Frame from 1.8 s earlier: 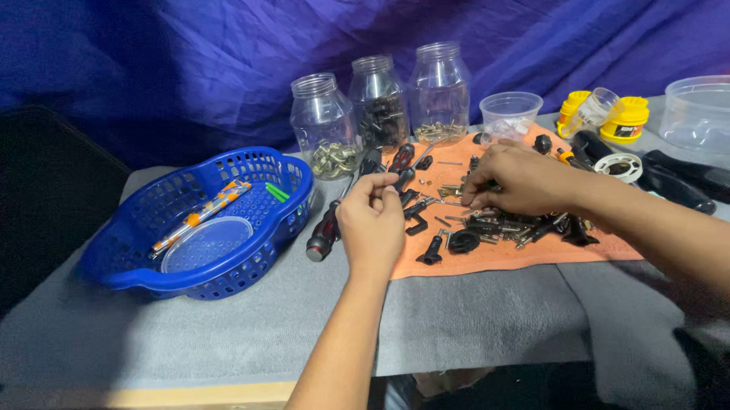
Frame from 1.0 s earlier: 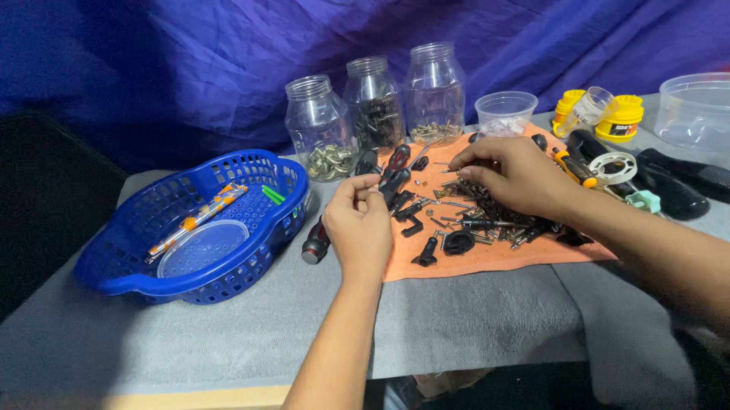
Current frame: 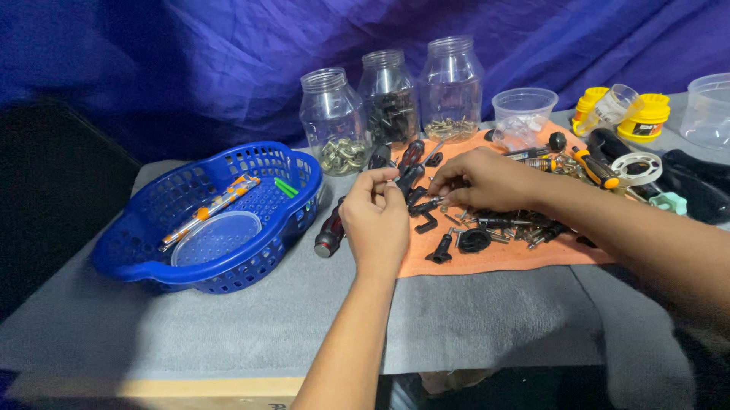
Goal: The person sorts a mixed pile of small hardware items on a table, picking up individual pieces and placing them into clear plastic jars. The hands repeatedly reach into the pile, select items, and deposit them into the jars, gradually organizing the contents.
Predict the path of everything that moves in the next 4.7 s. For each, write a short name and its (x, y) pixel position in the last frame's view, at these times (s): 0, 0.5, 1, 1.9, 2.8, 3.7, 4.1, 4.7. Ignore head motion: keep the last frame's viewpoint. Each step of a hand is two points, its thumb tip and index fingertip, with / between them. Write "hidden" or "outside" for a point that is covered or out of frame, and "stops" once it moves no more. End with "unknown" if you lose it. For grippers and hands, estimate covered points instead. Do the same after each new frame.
small silver bolt with fitting: (438, 200) (444, 184) (449, 181) (444, 187) (450, 195) (449, 200) (451, 203) (448, 175)
left hand: (391, 184)/(395, 175) (441, 190)/(432, 187) (439, 193)/(436, 186) (433, 189)/(433, 197) (443, 202)/(444, 196) (446, 209)/(446, 203) (449, 211)/(447, 207) (429, 192)/(424, 182)
right hand: (446, 205)/(434, 191) (450, 188)/(436, 181) (459, 180)/(455, 184) (454, 190)/(444, 190) (458, 190)/(461, 204) (449, 190)/(462, 215) (445, 190)/(462, 219) (458, 174)/(448, 171)

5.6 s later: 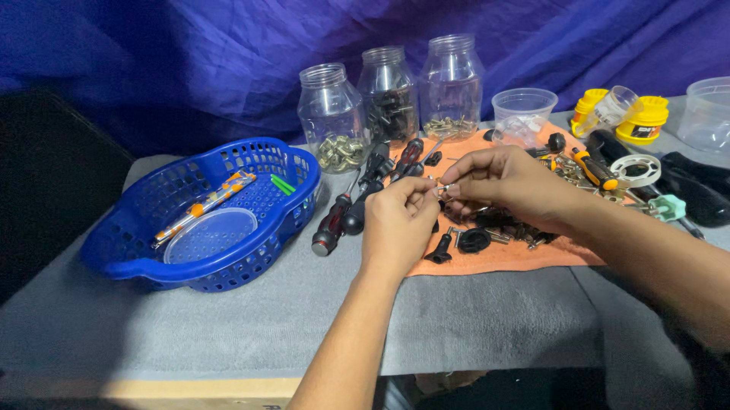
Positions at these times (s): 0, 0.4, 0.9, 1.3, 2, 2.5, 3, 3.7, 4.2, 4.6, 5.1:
clear plastic tub: hidden hidden outside outside (694, 92) (709, 103) outside outside stops
small silver bolt with fitting: (448, 188) (462, 182) outside hidden hidden hidden hidden hidden hidden hidden hidden
left hand: (434, 193)/(432, 188) (434, 195)/(435, 187) (435, 197)/(436, 191) (441, 196)/(441, 190) (446, 198)/(444, 193) (494, 184)/(481, 173) (538, 208)/(528, 197) (491, 227)/(497, 218) (480, 217)/(487, 209) (471, 199)/(468, 191) (453, 206)/(452, 206)
right hand: (456, 188)/(445, 184) (476, 181)/(466, 175) outside outside (701, 108)/(710, 87) (711, 119)/(721, 102) outside (563, 234)/(547, 211) (546, 216)/(525, 196) (533, 219)/(517, 200) (520, 200)/(516, 190)

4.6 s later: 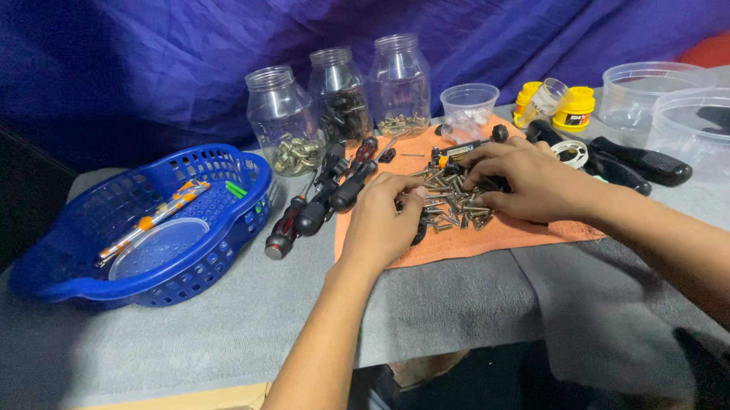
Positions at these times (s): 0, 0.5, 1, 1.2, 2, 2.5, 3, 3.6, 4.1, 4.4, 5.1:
short metal screw: hidden hidden hidden hidden (438, 182) (413, 4) hidden hidden hidden hidden hidden
small metal screw: hidden hidden hidden hidden hidden hidden hidden hidden hidden (440, 185) (405, 53)
left hand: (422, 191)/(420, 183) (407, 199)/(407, 199) (393, 199)/(404, 189) (394, 199)/(404, 190) (400, 194)/(404, 187) (394, 187)/(400, 180) (392, 188)/(399, 177) (423, 188)/(425, 185) (433, 198)/(430, 187) (430, 197)/(427, 194) (409, 52)/(405, 53)
right hand: (482, 206)/(467, 189) (469, 189)/(466, 180) (473, 190)/(451, 180) (469, 197)/(457, 186) (447, 186)/(446, 177) (412, 15)/(416, 13) (405, 15)/(405, 11) (475, 177)/(471, 169) (473, 191)/(471, 187) (476, 196)/(478, 195) (482, 193)/(481, 193)

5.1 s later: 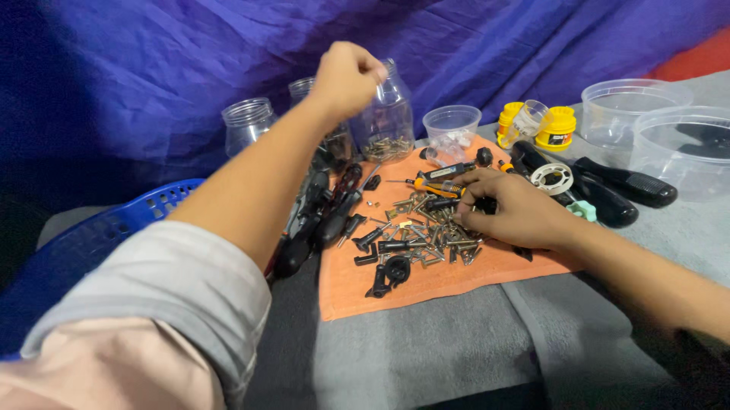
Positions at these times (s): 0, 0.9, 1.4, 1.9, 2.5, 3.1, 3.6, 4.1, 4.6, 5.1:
brass-toned screw: hidden (463, 175) (392, 53) hidden hidden hidden hidden hidden hidden hidden
silver screw: hidden hidden hidden hidden hidden hidden (413, 198) (454, 155) (452, 159) (449, 170)
left hand: (383, 76)/(380, 77) (371, 49)/(361, 42) (385, 211)/(384, 204) (384, 213)/(386, 207) (385, 221)/(386, 212) (385, 220)/(387, 215) (385, 220)/(387, 214) (392, 218)/(395, 211) (393, 215)/(392, 213) (390, 182)/(387, 188)
right hand: (463, 220)/(464, 218) (465, 174)/(469, 177) (402, 50)/(400, 49) (411, 123)/(401, 121) (433, 203)/(411, 205) (420, 224)/(407, 208) (415, 208)/(410, 202) (447, 163)/(440, 163) (460, 162)/(456, 155) (452, 177)/(443, 169)

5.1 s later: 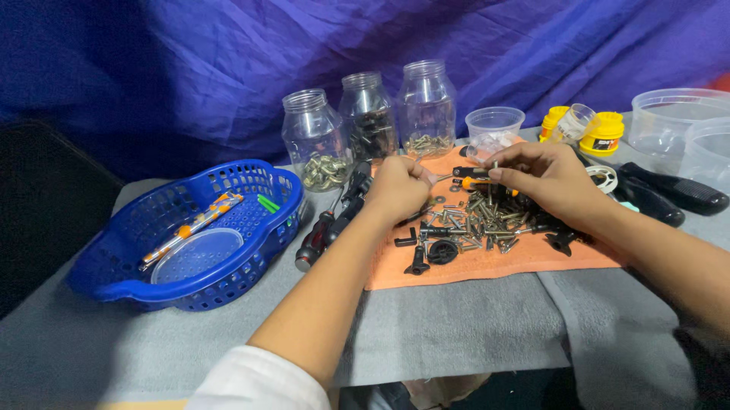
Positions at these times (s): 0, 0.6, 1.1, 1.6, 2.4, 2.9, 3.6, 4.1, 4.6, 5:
silver screw: (495, 167) (502, 166) (503, 150) (469, 50) hidden hidden hidden hidden hidden hidden
small metal screw: (438, 178) (425, 50) hidden hidden hidden hidden hidden hidden hidden hidden
long brass-toned screw: hidden hidden hidden hidden hidden hidden hidden (482, 208) (459, 179) (442, 190)
left hand: (434, 176)/(431, 181) (425, 52)/(412, 62) (419, 86)/(406, 80) (433, 202)/(435, 196) (427, 202)/(429, 198) (428, 204)/(430, 202) (432, 205)/(430, 204) (430, 206)/(429, 205) (433, 204)/(430, 202) (444, 200)/(440, 199)
right hand: (497, 174)/(489, 166) (503, 175)/(496, 167) (503, 159)/(496, 152) (472, 51)/(469, 46) (459, 144)/(442, 137) (480, 211)/(471, 198) (476, 214)/(474, 201) (489, 217)/(484, 203) (476, 188)/(473, 181) (454, 194)/(452, 190)

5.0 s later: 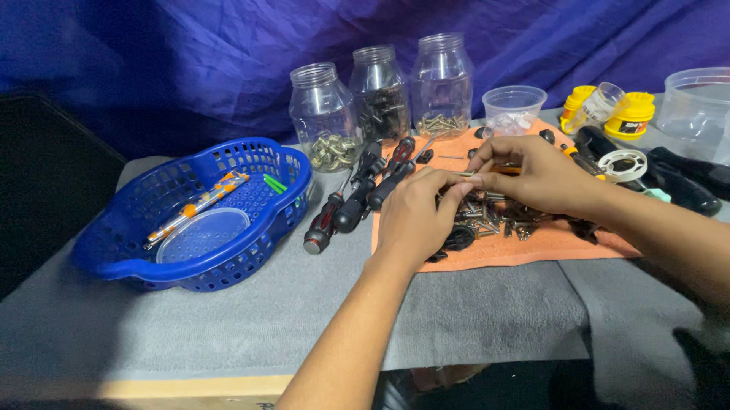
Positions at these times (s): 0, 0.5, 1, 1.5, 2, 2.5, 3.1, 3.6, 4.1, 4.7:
long brass-toned screw: (468, 175) (456, 32) (421, 99) hidden hidden hidden hidden hidden hidden hidden
round-headed silver screw: hidden hidden hidden hidden hidden hidden (500, 173) (511, 163) (516, 147) (473, 26)
left hand: (467, 186)/(461, 185) (453, 178)/(449, 179) (448, 175)/(444, 175) (427, 38)/(427, 50) (444, 24)/(437, 36) (443, 74)/(436, 74) (466, 197)/(457, 193) (452, 173)/(446, 177) stops
right hand: (475, 179)/(472, 175) (467, 45)/(470, 41) (461, 10)/(456, 10) (527, 143)/(520, 142) (516, 170)/(511, 161) (503, 203)/(480, 185) (505, 184)/(498, 168) (515, 169)/(501, 159) (518, 155)/(502, 142) (479, 29)/(477, 14)

